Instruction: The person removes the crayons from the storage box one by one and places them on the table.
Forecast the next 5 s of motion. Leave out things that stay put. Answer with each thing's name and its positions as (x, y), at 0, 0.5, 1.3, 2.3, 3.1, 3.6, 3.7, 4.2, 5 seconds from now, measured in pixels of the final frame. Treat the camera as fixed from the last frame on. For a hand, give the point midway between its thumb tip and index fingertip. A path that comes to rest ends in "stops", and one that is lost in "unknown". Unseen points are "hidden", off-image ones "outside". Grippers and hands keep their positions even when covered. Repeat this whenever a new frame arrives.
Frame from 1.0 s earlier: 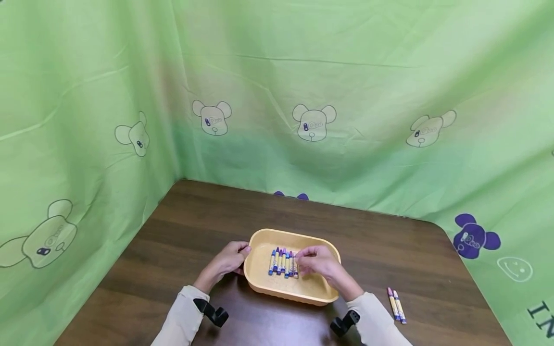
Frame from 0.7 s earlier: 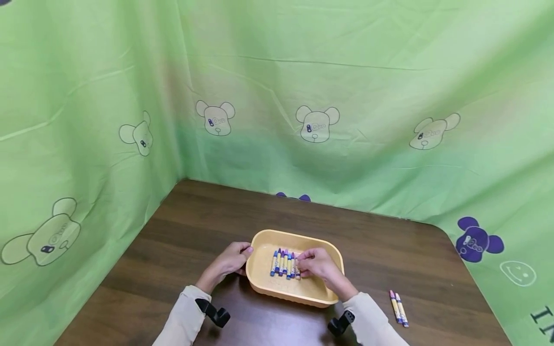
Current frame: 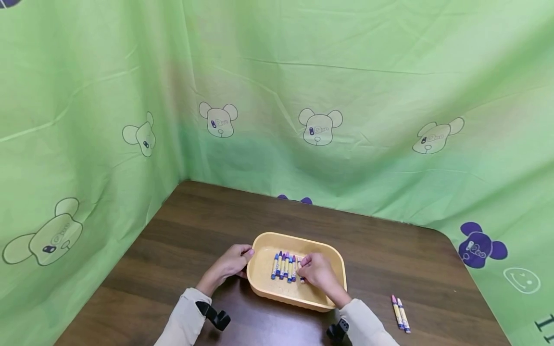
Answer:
white crayon: (300, 270) (300, 271) (308, 270) (341, 263) (361, 275) (375, 281) (378, 282) (388, 287) (408, 295)
right hand: (315, 272) (316, 272) (322, 271) (354, 262) (375, 274) (390, 281) (392, 282) (403, 286) (424, 294)

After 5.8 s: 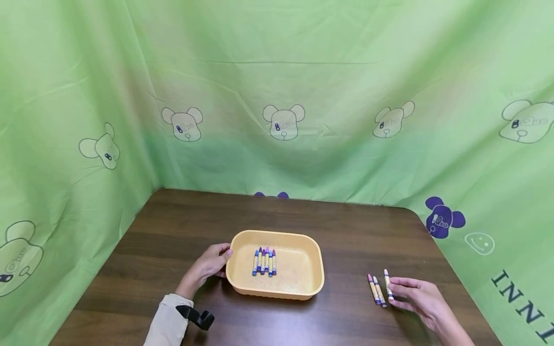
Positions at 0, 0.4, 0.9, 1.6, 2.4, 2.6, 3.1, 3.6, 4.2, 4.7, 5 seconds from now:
right hand: (402, 285) (405, 292) (399, 291) (399, 292) (397, 293) (398, 290) (392, 279) (368, 264) (346, 252) (333, 248) (324, 245)

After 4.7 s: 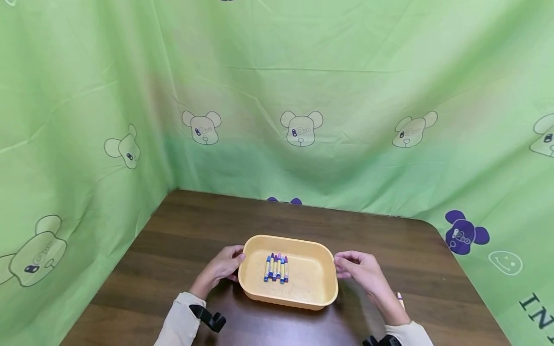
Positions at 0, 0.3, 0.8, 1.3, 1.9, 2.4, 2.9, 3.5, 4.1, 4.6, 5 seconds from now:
purple crayon: (286, 269) (286, 269) (286, 269) (286, 269) (286, 269) (286, 269) (287, 270) (289, 269) (293, 271) (298, 265) (308, 262)
right hand: (349, 258) (340, 254) (328, 255) (317, 255) (301, 260) (298, 262) (301, 268) (305, 270) (306, 271) (312, 264) (321, 261)

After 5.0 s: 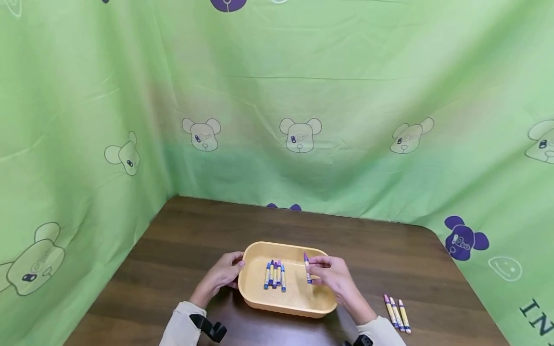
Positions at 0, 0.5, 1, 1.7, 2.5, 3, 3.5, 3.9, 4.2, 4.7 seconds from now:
purple crayon: (307, 268) (323, 264) (343, 271) (365, 281) (390, 291) (406, 300) (413, 310) (413, 318) stops
right hand: (321, 266) (337, 262) (357, 268) (377, 278) (402, 288) (420, 297) (426, 310) (426, 315) (423, 317) (422, 321)

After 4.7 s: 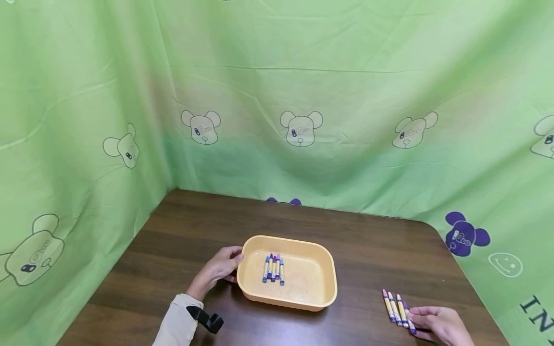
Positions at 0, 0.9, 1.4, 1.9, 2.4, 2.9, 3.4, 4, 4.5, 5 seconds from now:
light blue crayon: (282, 272) (282, 272) (282, 272) (282, 272) (282, 272) (282, 272) (283, 271) (284, 271) (287, 270) (294, 265)
right hand: (420, 316) (423, 307) (386, 271) (338, 256) (310, 258) (296, 262) (297, 269) (299, 270) (301, 270) (308, 262)

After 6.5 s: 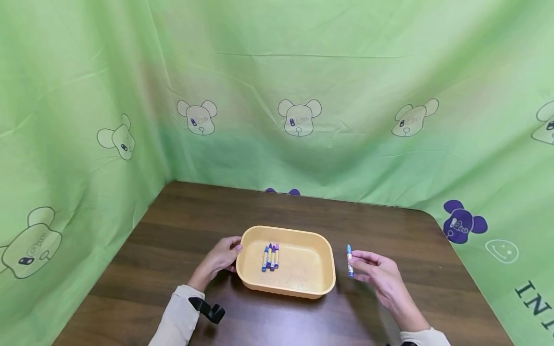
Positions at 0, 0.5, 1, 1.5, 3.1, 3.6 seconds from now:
light blue crayon: (350, 260) (373, 270) (405, 282) (413, 294) (412, 306) (412, 306)
right hand: (363, 257) (388, 267) (421, 280) (428, 295) unknown

